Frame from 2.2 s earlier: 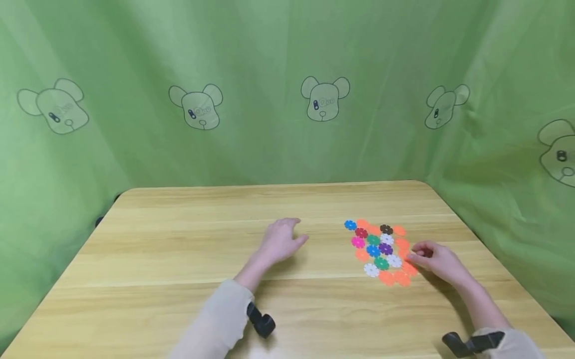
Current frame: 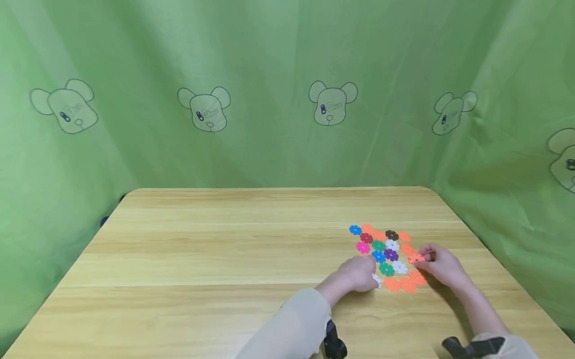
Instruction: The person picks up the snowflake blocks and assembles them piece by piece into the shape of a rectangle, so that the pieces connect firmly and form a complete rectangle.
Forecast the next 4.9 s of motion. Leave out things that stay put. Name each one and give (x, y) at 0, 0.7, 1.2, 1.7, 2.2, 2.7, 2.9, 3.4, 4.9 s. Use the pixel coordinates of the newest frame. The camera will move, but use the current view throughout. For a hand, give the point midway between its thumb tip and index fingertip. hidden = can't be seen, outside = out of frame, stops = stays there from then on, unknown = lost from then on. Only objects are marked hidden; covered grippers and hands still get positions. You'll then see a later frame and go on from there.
white snowflake block: (376, 280) (356, 274) (311, 254) (280, 250) stops
orange snowflake block: (416, 258) (379, 247) (341, 247) (308, 247) (293, 247) stops
left hand: (386, 279) (369, 271) (327, 249) (295, 245) (291, 243) (292, 245) (291, 244) (293, 246) (298, 248)
right hand: (428, 258) (391, 246) (355, 245) (323, 246) (308, 247) (306, 250) stops

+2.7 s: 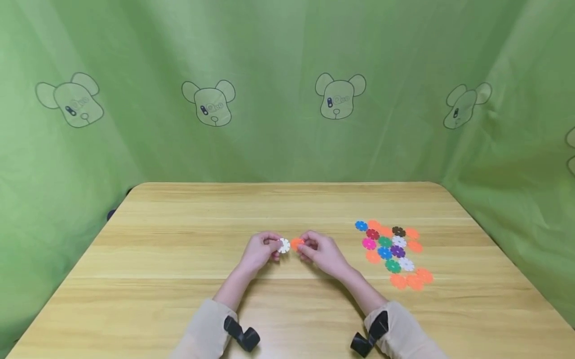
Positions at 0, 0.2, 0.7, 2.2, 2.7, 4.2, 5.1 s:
left hand: (297, 240) (296, 240) (298, 242) (303, 244) (306, 247) (303, 242) (304, 241)
right hand: (311, 246) (311, 246) (310, 249) (308, 246) (308, 245) (389, 217) (389, 222)

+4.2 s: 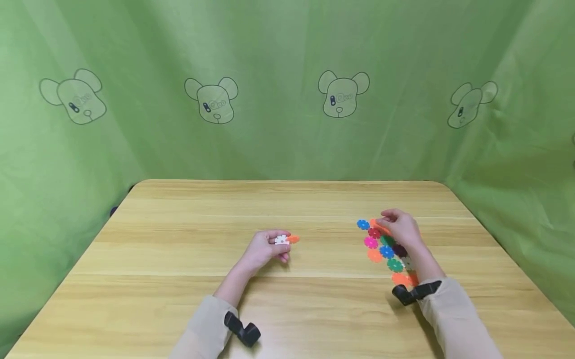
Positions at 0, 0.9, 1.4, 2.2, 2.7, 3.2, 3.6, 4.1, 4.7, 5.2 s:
orange snowflake block: (376, 223) (378, 223) (365, 223) (314, 234) (304, 236) (303, 237) (303, 237) (303, 236) (299, 241) (297, 243)
right hand: (392, 216) (391, 221) (379, 220) (327, 232) (317, 235) (315, 237) stops

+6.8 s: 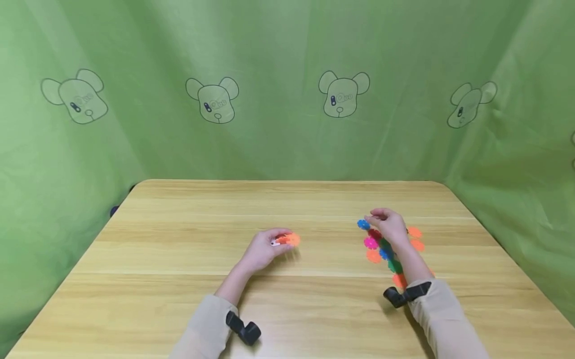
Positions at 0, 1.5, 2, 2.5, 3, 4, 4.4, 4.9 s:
blue snowflake block: (363, 224) (339, 226) (312, 235) (308, 238) (306, 239) (303, 242) stops
right hand: (381, 214) (352, 225) (326, 235) (322, 238) (320, 240) (316, 244) (316, 245) (328, 236)

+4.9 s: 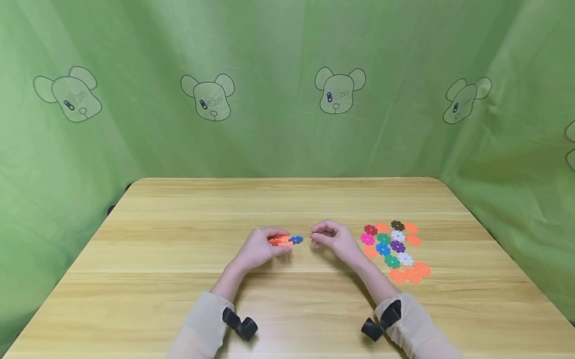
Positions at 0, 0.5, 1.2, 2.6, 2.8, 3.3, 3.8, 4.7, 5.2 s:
red snowflake block: (370, 229) (370, 229) (370, 229) (343, 226) (333, 230) (313, 239) (310, 240) stops
right hand: (325, 232) (366, 216) (383, 226) (356, 227) (346, 230) (325, 237) (322, 237) (319, 241) (318, 241)

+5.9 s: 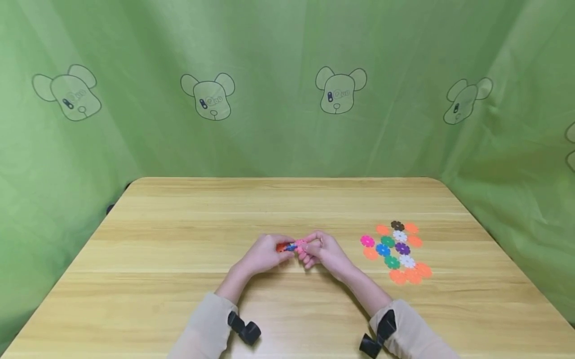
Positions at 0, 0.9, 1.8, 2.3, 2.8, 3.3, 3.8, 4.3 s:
bright pink snowflake block: (367, 241) (367, 241) (367, 241) (367, 241) (361, 234) (327, 237) (311, 244) (309, 244)
right hand: (315, 245) (326, 237) (380, 232) (378, 239) (371, 233) (339, 236) (323, 244) (323, 245)

